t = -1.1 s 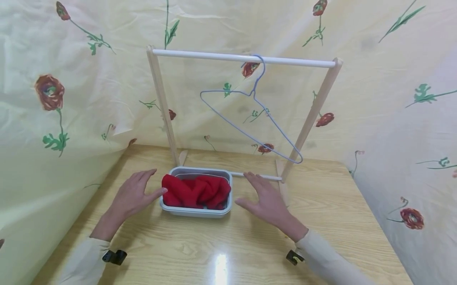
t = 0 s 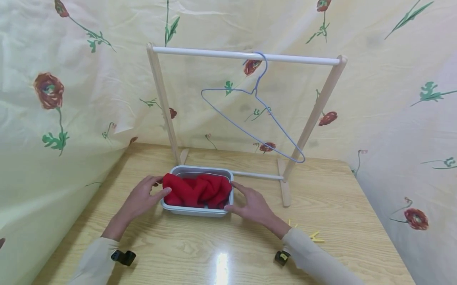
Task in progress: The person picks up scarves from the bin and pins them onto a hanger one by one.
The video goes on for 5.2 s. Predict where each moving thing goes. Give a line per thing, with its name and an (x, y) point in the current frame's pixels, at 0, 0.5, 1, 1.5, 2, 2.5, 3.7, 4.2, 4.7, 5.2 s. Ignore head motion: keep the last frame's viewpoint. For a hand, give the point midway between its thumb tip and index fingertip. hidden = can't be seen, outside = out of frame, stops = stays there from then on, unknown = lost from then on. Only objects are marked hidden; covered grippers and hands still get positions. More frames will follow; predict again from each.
left hand: (175, 184) (177, 186) (182, 184) (184, 183) (188, 189) (190, 190) (197, 194) (198, 192) (196, 191) (196, 187)

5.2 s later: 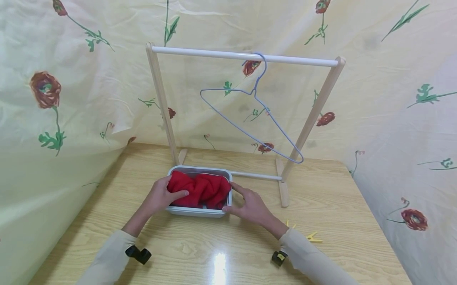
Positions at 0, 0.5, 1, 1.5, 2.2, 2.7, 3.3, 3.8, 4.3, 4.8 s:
red scarf: (199, 190) (198, 188) (196, 187) (195, 185) (193, 179) (192, 173) (190, 161) (186, 155) (185, 153) (190, 153)
left hand: (195, 188) (192, 183) (191, 179) (188, 174) (186, 163) (185, 153) (181, 136) (176, 126) (176, 123) (183, 124)
right hand: (233, 195) (232, 195) (233, 195) (233, 195) (233, 195) (233, 195) (233, 196) (237, 194) (249, 174) (272, 142)

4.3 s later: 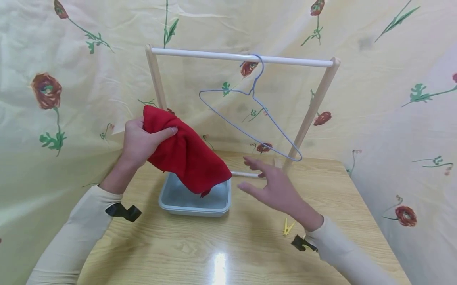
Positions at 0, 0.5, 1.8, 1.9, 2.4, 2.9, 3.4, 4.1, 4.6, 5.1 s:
red scarf: (186, 152) (191, 152) (202, 148) (201, 147) (197, 146) (198, 146) (197, 145) (204, 150) (215, 151) (225, 150)
blue wire hanger: (252, 94) (252, 94) (252, 94) (253, 94) (254, 94) (259, 82) (261, 80) (253, 113) (245, 127) (243, 129)
left hand: (177, 123) (184, 123) (191, 114) (191, 114) (187, 113) (190, 114) (190, 114) (197, 115) (210, 118) (219, 116)
right hand: (249, 171) (270, 139) (275, 116) (275, 115) (279, 113) (286, 104) (288, 104) (281, 137) (270, 149) (265, 157)

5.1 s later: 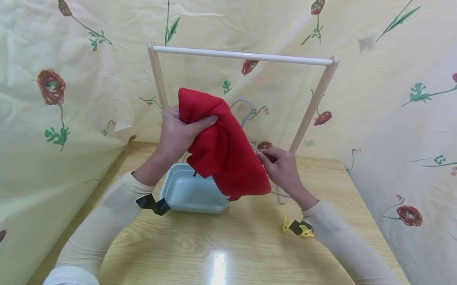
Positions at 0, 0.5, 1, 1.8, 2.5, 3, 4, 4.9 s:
red scarf: (224, 146) (229, 152) (228, 159) (225, 160) (225, 161) (225, 163) (221, 166) (220, 170)
blue wire hanger: (243, 127) (242, 125) (238, 126) (235, 127) (232, 124) stops
left hand: (219, 112) (224, 118) (224, 129) (220, 135) (221, 143) (219, 141) (211, 143) (202, 147)

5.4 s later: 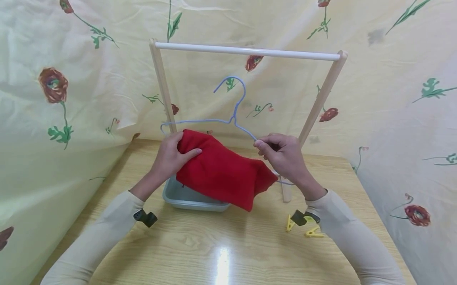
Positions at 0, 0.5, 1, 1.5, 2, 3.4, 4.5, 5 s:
red scarf: (224, 170) (224, 172) (225, 173) (226, 175) (227, 179) (226, 180) (220, 180) (221, 185)
blue wire hanger: (233, 121) (233, 121) (229, 123) (227, 125) (229, 125) (234, 128) (227, 129) (224, 132)
left hand: (203, 145) (198, 145) (198, 143) (210, 152) (224, 168) (216, 166) (263, 180) (266, 171)

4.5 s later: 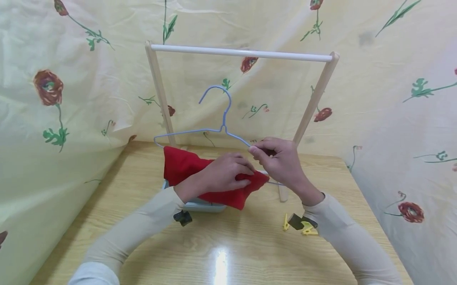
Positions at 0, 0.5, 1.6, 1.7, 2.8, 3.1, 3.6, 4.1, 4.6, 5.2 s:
red scarf: (216, 180) (218, 185) (222, 189) (221, 190) (221, 190) (221, 185) (222, 181) stops
blue wire hanger: (224, 130) (220, 132) (219, 128) (218, 129) (219, 133) (219, 134) (214, 139) (212, 135) (220, 122) (220, 118)
left hand: (260, 180) (262, 171) (267, 166) (270, 163) (266, 168) (259, 160) (251, 146) (250, 143) (257, 159) (262, 173)
right hand: (257, 150) (254, 151) (254, 149) (253, 149) (253, 153) (253, 155) (249, 159) (248, 154) (253, 144) (253, 141)

